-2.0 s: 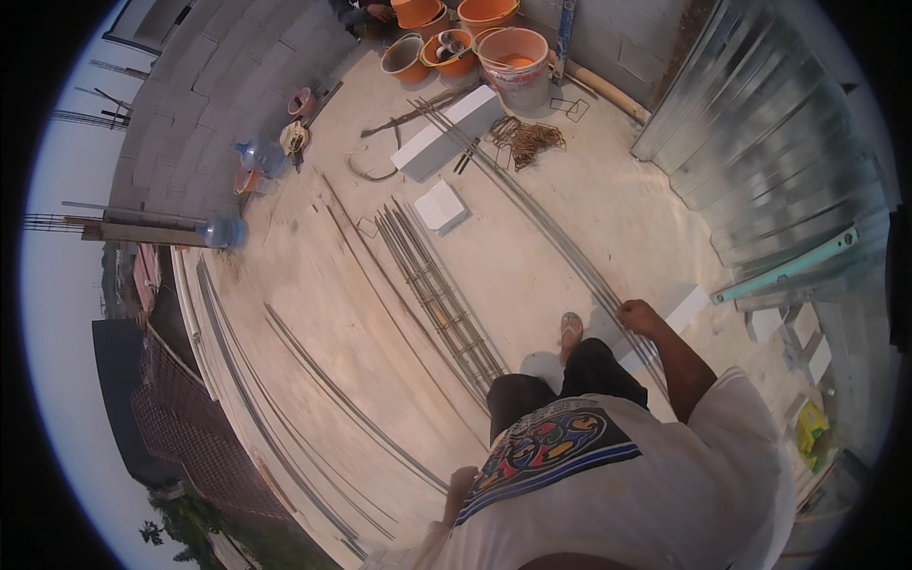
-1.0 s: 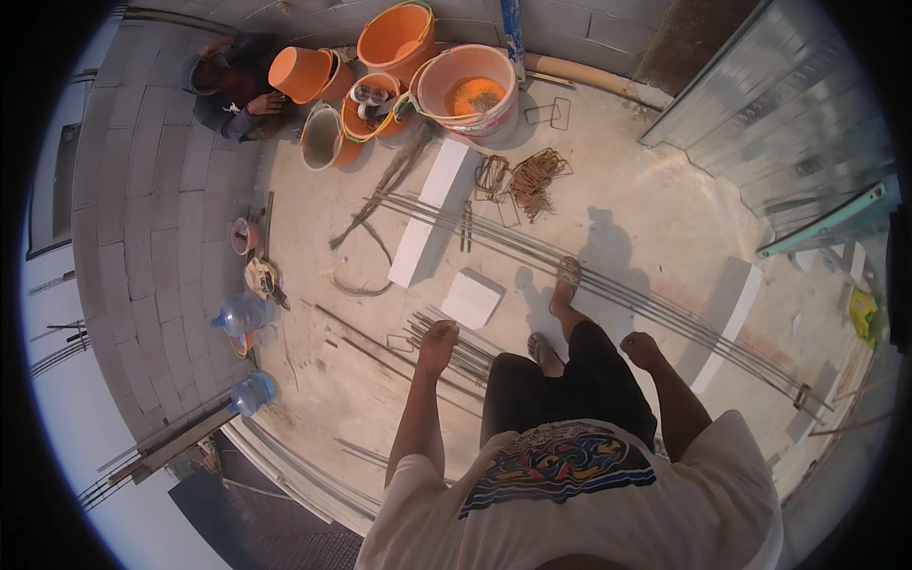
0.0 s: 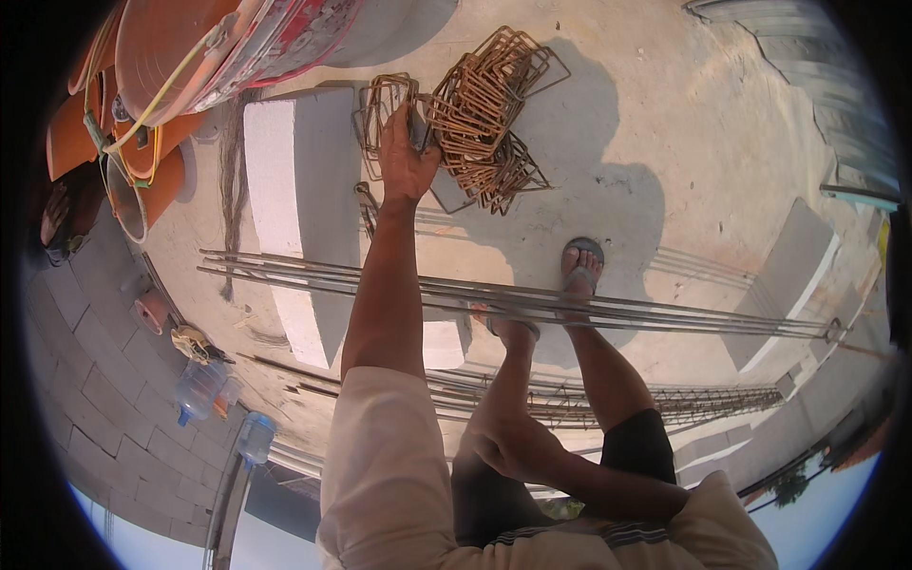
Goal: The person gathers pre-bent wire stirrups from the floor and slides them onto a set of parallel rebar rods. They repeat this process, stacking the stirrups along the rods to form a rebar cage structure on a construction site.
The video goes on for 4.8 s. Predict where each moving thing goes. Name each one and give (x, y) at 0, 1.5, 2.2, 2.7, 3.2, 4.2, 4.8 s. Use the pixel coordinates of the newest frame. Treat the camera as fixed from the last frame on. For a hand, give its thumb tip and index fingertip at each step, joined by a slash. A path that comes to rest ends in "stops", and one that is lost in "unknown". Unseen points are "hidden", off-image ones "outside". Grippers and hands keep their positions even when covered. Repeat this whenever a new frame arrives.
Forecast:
tangled clump of wire stirrups: (390, 114) (449, 226) (402, 235) (445, 68) stops
bunch of rusty wire stirrups: (482, 128) (482, 128) (547, 178) (518, 166) (524, 174) (607, 266) (454, 399)
left hand: (432, 140)/(403, 103) (472, 322)/(451, 261) (406, 343)/(379, 277) (425, 207)/(386, 174) (474, 368)/(471, 356) (595, 325)/(596, 307) (463, 415)/(464, 418)
right hand: (480, 447)/(478, 432) (516, 400)/(517, 390) (584, 219)/(603, 183) (546, 196)/(560, 161) (531, 199)/(547, 180) (605, 332)/(624, 308) (513, 192)/(520, 148)

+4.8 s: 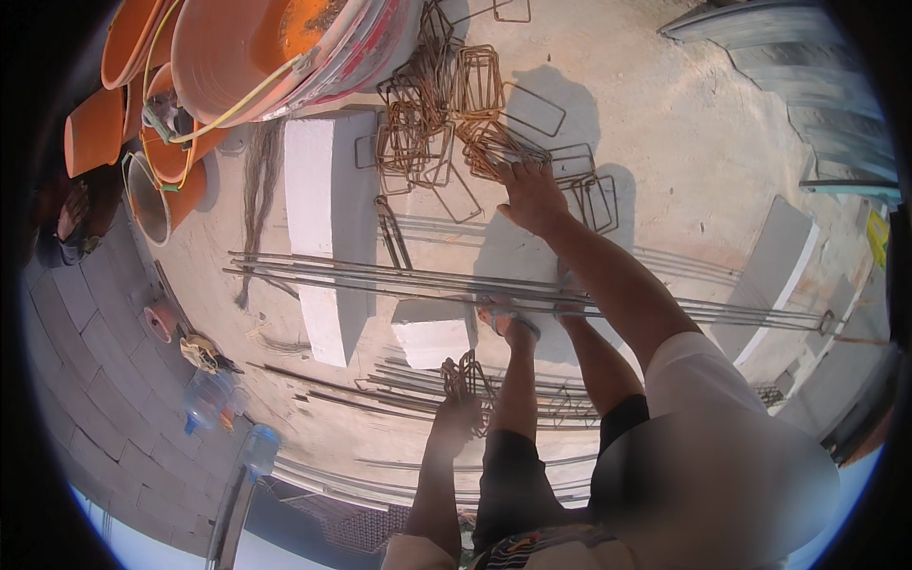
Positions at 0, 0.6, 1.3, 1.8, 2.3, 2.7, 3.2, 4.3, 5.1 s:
bunch of rusty wire stirrups: (466, 388) (449, 407) outside hidden outside hidden hidden outside outside
left hand: (475, 404)/(475, 406) (464, 423)/(465, 423) outside outside outside outside outside outside outside
right hand: (505, 204)/(509, 165) (544, 193)/(548, 192) outside unknown

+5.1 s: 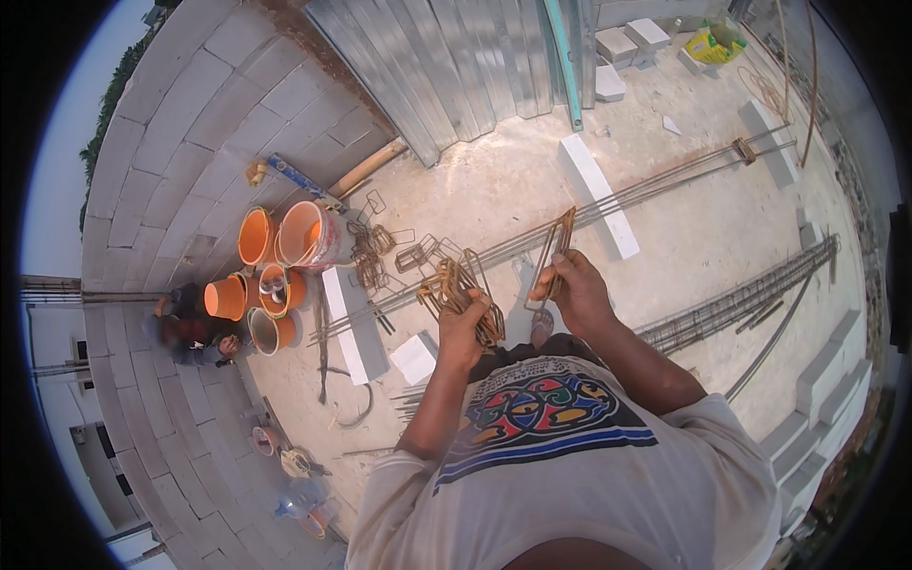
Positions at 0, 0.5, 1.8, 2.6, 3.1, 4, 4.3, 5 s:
bunch of rusty wire stirrups: (460, 295) (481, 293) (467, 292) (484, 284) (475, 288) (469, 290) (469, 288) (469, 283)
stack of rusty wire stirrups: (551, 258) (534, 264) (566, 278) (536, 283) (556, 251) (561, 250) (565, 259) (548, 260)
left hand: (487, 299)/(482, 293) (500, 327)/(500, 319) (470, 295)/(476, 282) (505, 287)/(503, 282) (500, 298)/(493, 291) (465, 295)/(469, 288) (473, 296)/(471, 287) (485, 271)/(480, 268)
right hand: (556, 259)/(551, 265) (540, 269)/(540, 276) (561, 289)/(554, 290) (526, 308)/(522, 307) (547, 273)/(542, 273) (570, 254)/(566, 261) (571, 256)/(566, 261) (556, 285)/(556, 284)

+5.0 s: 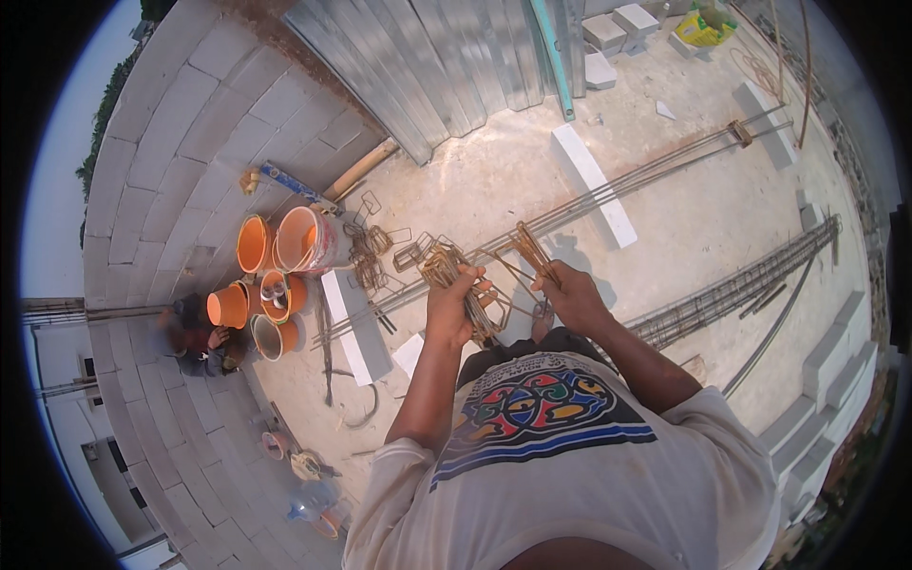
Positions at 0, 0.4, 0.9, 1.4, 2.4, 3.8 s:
bunch of rusty wire stirrups: (457, 284) (466, 290) (490, 291) (504, 288) (484, 283) (493, 288)
stack of rusty wire stirrups: (536, 256) (560, 249) (533, 294) (554, 269) (551, 250) (534, 277)
left hand: (473, 271)/(468, 268) (478, 274)/(475, 272) (492, 275)/(496, 278) (500, 275)/(505, 270) (479, 273)/(482, 266) (504, 283)/(505, 279)
right hand: (544, 282)/(546, 281) (560, 273)/(564, 274) (532, 315)/(530, 311) (544, 284)/(543, 283) (548, 278)/(556, 278) (522, 295)/(525, 287)

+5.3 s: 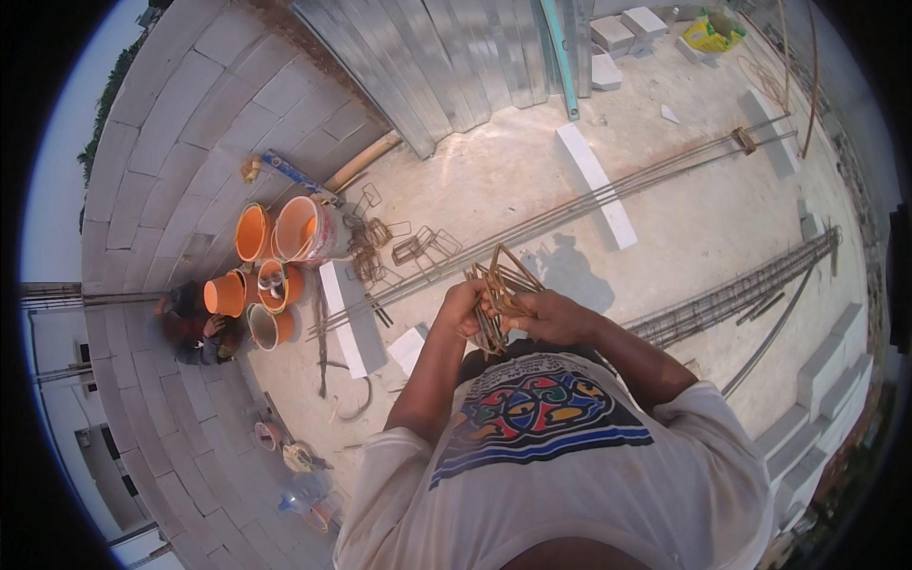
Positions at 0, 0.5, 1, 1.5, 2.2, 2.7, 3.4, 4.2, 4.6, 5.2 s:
bunch of rusty wire stirrups: (484, 311) (480, 302) (481, 303) (488, 275) (488, 267) (480, 276) (484, 300) (476, 279) (477, 270) (481, 266)
stack of rusty wire stirrups: (513, 285) (523, 271) (531, 304) (527, 288) (529, 281) (557, 275) (548, 250) (559, 261) (556, 268) (553, 279)
left hand: (487, 277)/(494, 283) (489, 278)/(495, 290) (494, 287)/(499, 292) (510, 272)/(508, 272) (509, 270)/(511, 272) (487, 268)/(492, 267) (487, 293)/(491, 289) (479, 247)/(480, 244) (470, 254)/(474, 247) (476, 258)/(483, 247)
right hand: (516, 326)/(509, 319) (514, 289)/(510, 287) (531, 312)/(520, 309) (533, 292)/(514, 299) (529, 289)/(516, 294) (551, 283)/(541, 278) (544, 280)/(550, 275) (552, 294)/(555, 291) (555, 291)/(547, 287) (556, 282)/(541, 278)

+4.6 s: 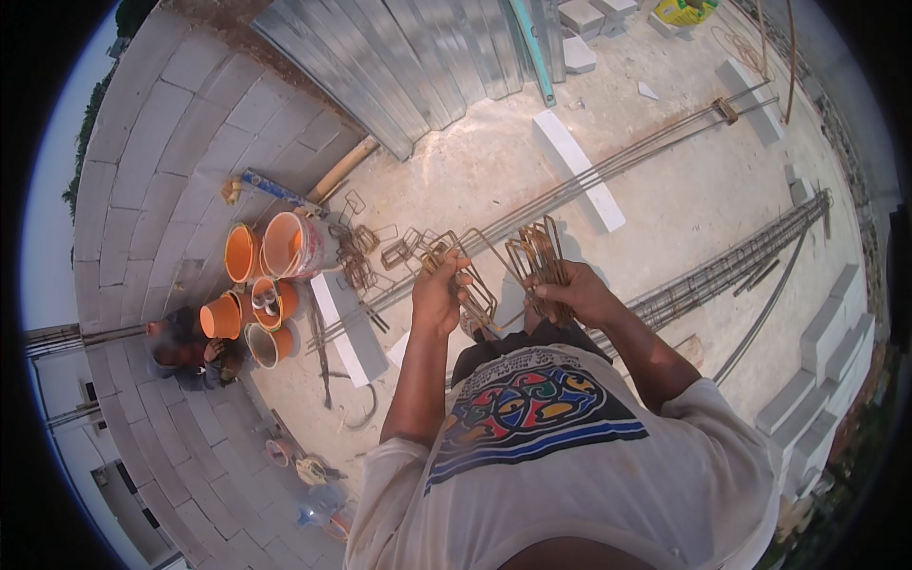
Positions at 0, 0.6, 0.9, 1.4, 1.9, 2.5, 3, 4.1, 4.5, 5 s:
bunch of rusty wire stirrups: (459, 274) (462, 270) (453, 272) (462, 270) (477, 303) (462, 302) (460, 304) (457, 292) (460, 282) (461, 285)
stack of rusty wire stirrups: (539, 265) (536, 277) (541, 262) (535, 277) (533, 252) (500, 312) (546, 263) (515, 268) (534, 272) (521, 286)
left hand: (450, 259)/(454, 251) (456, 263)/(462, 251) (447, 263)/(453, 251) (458, 261)/(465, 249) (469, 276)/(480, 270) (464, 276)/(477, 278) (459, 289)/(464, 284) (458, 280)/(465, 277) (475, 308)/(478, 305) (461, 288)/(469, 284)
right hand: (539, 288)/(531, 285) (539, 280)/(524, 276) (541, 270)/(527, 264) (535, 283)/(524, 278) (525, 287)/(517, 278) (494, 339)/(487, 326) (537, 266)/(536, 263) (511, 286)/(505, 280) (525, 277)/(523, 277) (518, 304)/(518, 295)

